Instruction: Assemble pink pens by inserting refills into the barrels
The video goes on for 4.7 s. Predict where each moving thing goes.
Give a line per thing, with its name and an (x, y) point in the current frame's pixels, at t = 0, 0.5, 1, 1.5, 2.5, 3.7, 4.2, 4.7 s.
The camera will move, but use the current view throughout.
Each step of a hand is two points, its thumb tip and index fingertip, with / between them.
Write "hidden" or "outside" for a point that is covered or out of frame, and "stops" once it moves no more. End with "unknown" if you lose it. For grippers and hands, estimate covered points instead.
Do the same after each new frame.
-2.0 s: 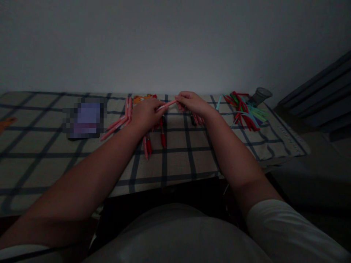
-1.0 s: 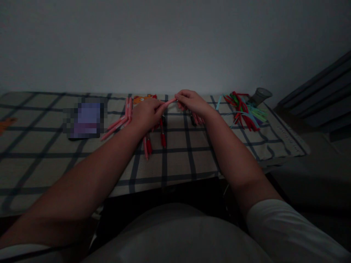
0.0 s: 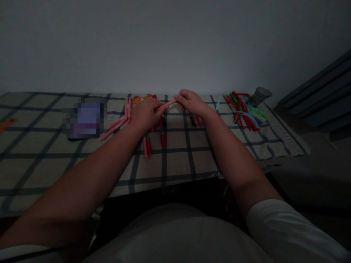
right hand: (171, 96)/(179, 104) (166, 93)/(177, 102) (167, 89)/(177, 103) (170, 89)/(179, 104) (169, 89)/(179, 103) (167, 89)/(180, 102) stops

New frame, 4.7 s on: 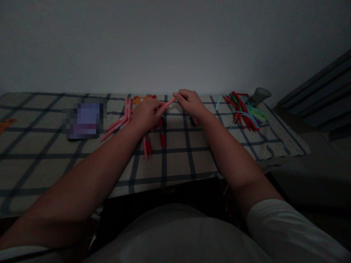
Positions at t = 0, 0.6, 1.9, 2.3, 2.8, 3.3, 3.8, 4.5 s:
pink pen: (168, 103) (175, 97) (192, 96) (199, 107) (198, 109) (198, 110) (201, 111) (206, 112)
left hand: (168, 105)/(167, 108) (167, 107)/(167, 108) (168, 109)/(168, 111) (168, 110)/(168, 112) (168, 110)/(167, 113) (168, 110)/(167, 113) (164, 106)/(164, 110) (157, 108)/(160, 106)
right hand: (166, 90)/(179, 102) (181, 77)/(186, 94) (187, 87)/(190, 93) (193, 97)/(196, 101) unknown

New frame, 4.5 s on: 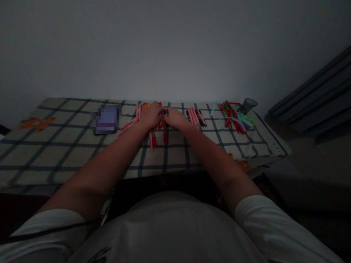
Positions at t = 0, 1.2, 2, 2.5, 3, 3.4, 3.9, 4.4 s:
pink pen: (164, 119) (164, 118) (167, 107) (159, 98) (165, 106) stops
left hand: (161, 113)/(164, 111) (161, 114)/(164, 110) (162, 109)/(162, 111) (160, 104)/(161, 104) (163, 109)/(164, 108) (163, 110)/(164, 107) stops
right hand: (162, 114)/(164, 113) (165, 117)/(162, 114) (166, 112)/(166, 109) (160, 114)/(163, 113) (166, 94)/(171, 108) (168, 94)/(172, 108) (169, 94)/(173, 110) (168, 95)/(174, 110)

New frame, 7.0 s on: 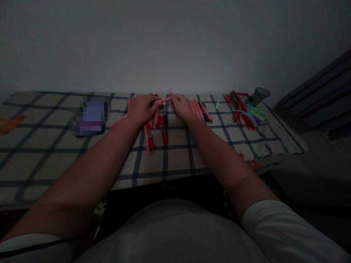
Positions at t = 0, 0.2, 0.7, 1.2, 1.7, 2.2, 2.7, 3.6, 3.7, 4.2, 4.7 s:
right hand: (163, 88)/(171, 102) (165, 91)/(171, 102) (167, 94)/(169, 99) (165, 86)/(171, 102) (165, 88)/(172, 102) (166, 91)/(169, 100) (164, 89)/(169, 99) (164, 88)/(171, 101) (164, 88)/(170, 100) (162, 89)/(169, 99) (161, 88)/(171, 102)

